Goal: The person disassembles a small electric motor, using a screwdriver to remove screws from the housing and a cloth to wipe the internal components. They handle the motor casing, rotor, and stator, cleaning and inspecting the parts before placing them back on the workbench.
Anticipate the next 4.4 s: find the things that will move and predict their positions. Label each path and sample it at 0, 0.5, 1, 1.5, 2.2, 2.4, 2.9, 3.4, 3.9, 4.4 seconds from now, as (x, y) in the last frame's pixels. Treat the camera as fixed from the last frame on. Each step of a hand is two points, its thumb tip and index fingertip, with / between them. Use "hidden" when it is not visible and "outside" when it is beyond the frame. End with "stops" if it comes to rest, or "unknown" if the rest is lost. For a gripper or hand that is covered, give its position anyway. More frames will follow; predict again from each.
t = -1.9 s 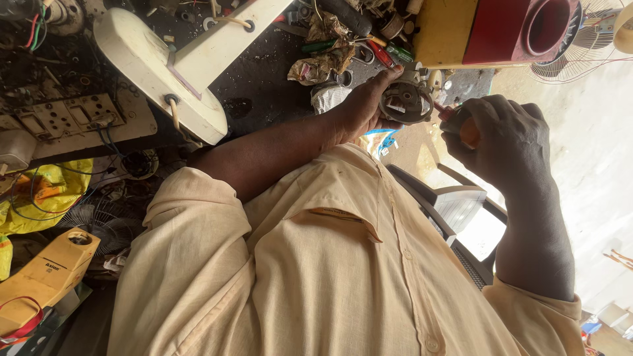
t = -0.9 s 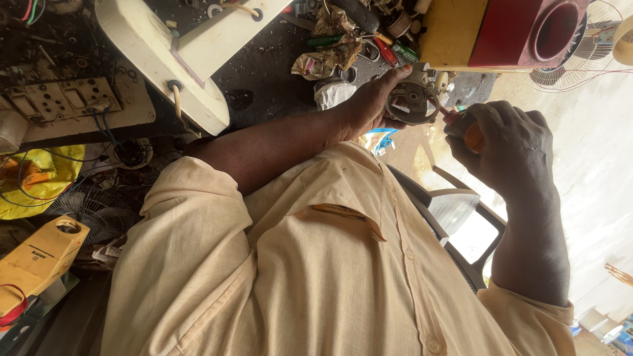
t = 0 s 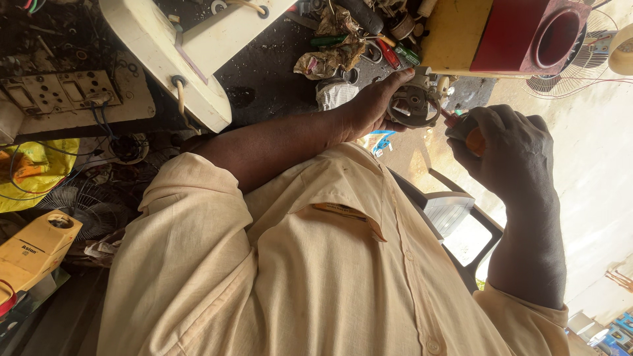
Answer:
round metal motor housing with plastic gear: (414, 102) (415, 103) (415, 103) (415, 104) (415, 104) (414, 105) (407, 93) (405, 89) (415, 95) (415, 87)
oil bottle with red nozzle: (468, 132) (468, 132) (467, 132) (466, 133) (465, 132) (465, 133) (460, 129) (461, 133) (467, 137) (471, 144)
left hand: (407, 68)/(422, 91) (406, 70)/(422, 93) (406, 71)/(421, 93) (406, 71)/(420, 93) (406, 72)/(420, 92) (407, 72)/(421, 94) (398, 64)/(409, 84) (397, 58)/(407, 72) (407, 62)/(416, 81) (402, 55)/(417, 73)
right hand: (448, 141)/(470, 122) (448, 139)/(470, 121) (449, 140)/(470, 121) (448, 141)/(469, 119) (448, 139)/(467, 120) (446, 139)/(465, 126) (448, 138)/(473, 113) (468, 152)/(487, 131) (464, 148)/(492, 134) (469, 151)/(494, 142)

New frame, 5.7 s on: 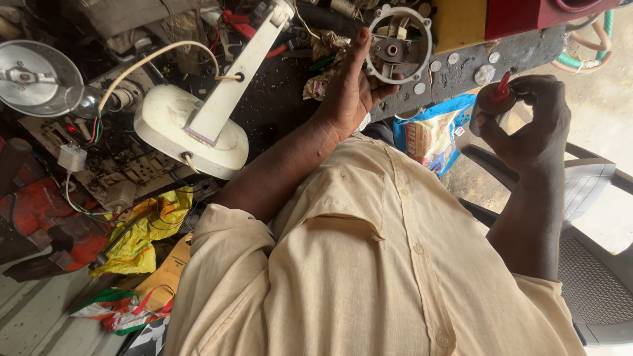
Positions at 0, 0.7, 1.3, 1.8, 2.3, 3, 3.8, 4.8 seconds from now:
round metal motor housing with plastic gear: (398, 46) (583, 208) (449, 61) (432, 78) (418, 84) (414, 58) (430, 68) (430, 70)
oil bottle with red nozzle: (493, 104) (521, 126) (535, 133) (527, 131) (514, 120) (479, 123) (463, 115) (465, 115)
left hand: (358, 36)/(385, 34) (495, 238)/(524, 171) (423, 44)/(435, 36) (408, 98)/(413, 40) (390, 80)/(408, 47) (376, 49)/(407, 49) (392, 62)/(413, 51) (391, 66)/(411, 57)
right hand: (483, 114)/(514, 91) (504, 141)/(548, 114) (516, 144)/(565, 123) (506, 145)/(543, 109) (495, 127)/(530, 98) (464, 135)/(487, 103) (453, 137)/(468, 103) (450, 130)/(464, 106)

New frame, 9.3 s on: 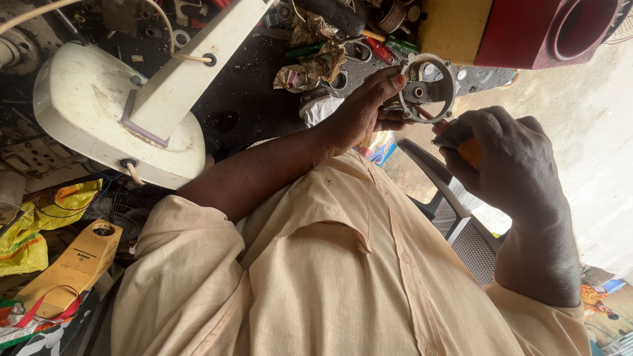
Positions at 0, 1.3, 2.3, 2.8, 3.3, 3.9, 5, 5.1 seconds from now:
round metal motor housing with plastic gear: (426, 89) (454, 92) (457, 92) (452, 104) (448, 108) (443, 109) (441, 113) (441, 113)
oil bottle with red nozzle: (460, 143) (526, 129) (513, 132) (540, 160) (495, 153) (485, 148) (479, 154) (477, 155)
left hand: (396, 79)/(404, 72) (430, 90)/(449, 52) (425, 119)/(431, 50) (425, 138)/(422, 57) (421, 141)/(418, 66) (418, 141)/(414, 66) (417, 143)/(413, 70) (417, 144)/(413, 71)
right hand: (441, 149)/(457, 133) (518, 138)/(555, 134) (501, 142)/(537, 140) (534, 154)/(571, 153) (478, 165)/(507, 140) (469, 168)/(495, 136) (465, 165)/(485, 148) (465, 167)/(481, 147)

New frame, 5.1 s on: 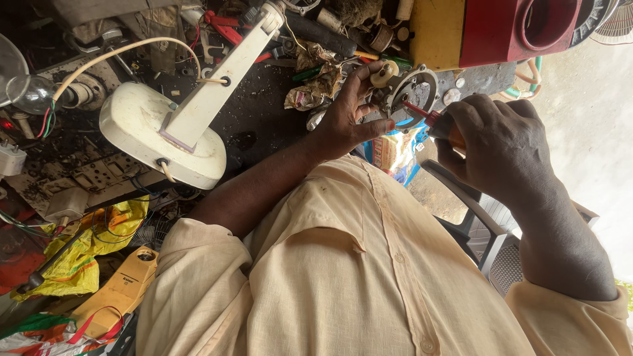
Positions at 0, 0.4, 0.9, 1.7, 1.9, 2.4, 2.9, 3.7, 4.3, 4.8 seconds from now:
round metal motor housing with plastic gear: (408, 96) (408, 95) (407, 98) (424, 78) (431, 75) (425, 52) (445, 66) (425, 34) (423, 42) (420, 42)
oil bottle with red nozzle: (447, 128) (451, 126) (449, 127) (470, 111) (477, 109) (508, 99) (498, 120) (479, 114) (471, 90) (473, 89)
left hand: (389, 126)/(379, 64) (388, 126)/(378, 64) (389, 130)/(378, 63) (400, 118)/(411, 37) (404, 114)/(411, 26) (400, 84)/(411, 33) (433, 119)/(433, 31) (433, 72)/(405, 7) (424, 71)/(413, 24) (417, 68)/(409, 24)
right hand: (440, 142)/(448, 119) (442, 143)/(453, 120) (441, 147)/(453, 121) (462, 138)/(487, 101) (469, 134)/(492, 98) (494, 126)/(530, 92) (495, 142)/(510, 95) (461, 139)/(489, 118) (458, 117)/(498, 95) (455, 115)/(496, 87)

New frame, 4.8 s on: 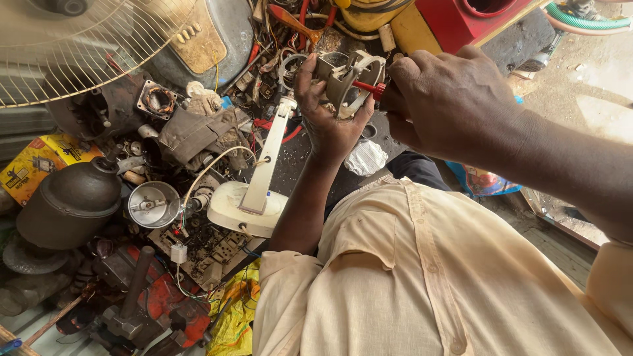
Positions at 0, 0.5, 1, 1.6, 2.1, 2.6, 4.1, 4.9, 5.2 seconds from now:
round metal motor housing with plastic gear: (351, 83) (356, 85) (367, 89) (378, 95) (378, 95) (380, 96) (344, 99) (345, 121) (347, 122)
oil bottle with red nozzle: (390, 96) (390, 103) (431, 106) (416, 104) (415, 107) (422, 107) (529, 49) stops
left hand: (371, 96)/(326, 83) (374, 99)/(328, 83) (391, 113)/(344, 85) (399, 117)/(349, 85) (399, 118)/(351, 86) (402, 119)/(354, 89) (358, 123)/(327, 92) (358, 142)/(327, 115) (360, 142)/(329, 116)
right hand: (390, 119)/(407, 84) (388, 118)/(412, 95) (426, 117)/(443, 98) (410, 121)/(423, 97) (412, 123)/(422, 98) (415, 115)/(428, 101) (525, 78)/(573, 48) (423, 136)/(398, 117) (421, 140)/(404, 117)

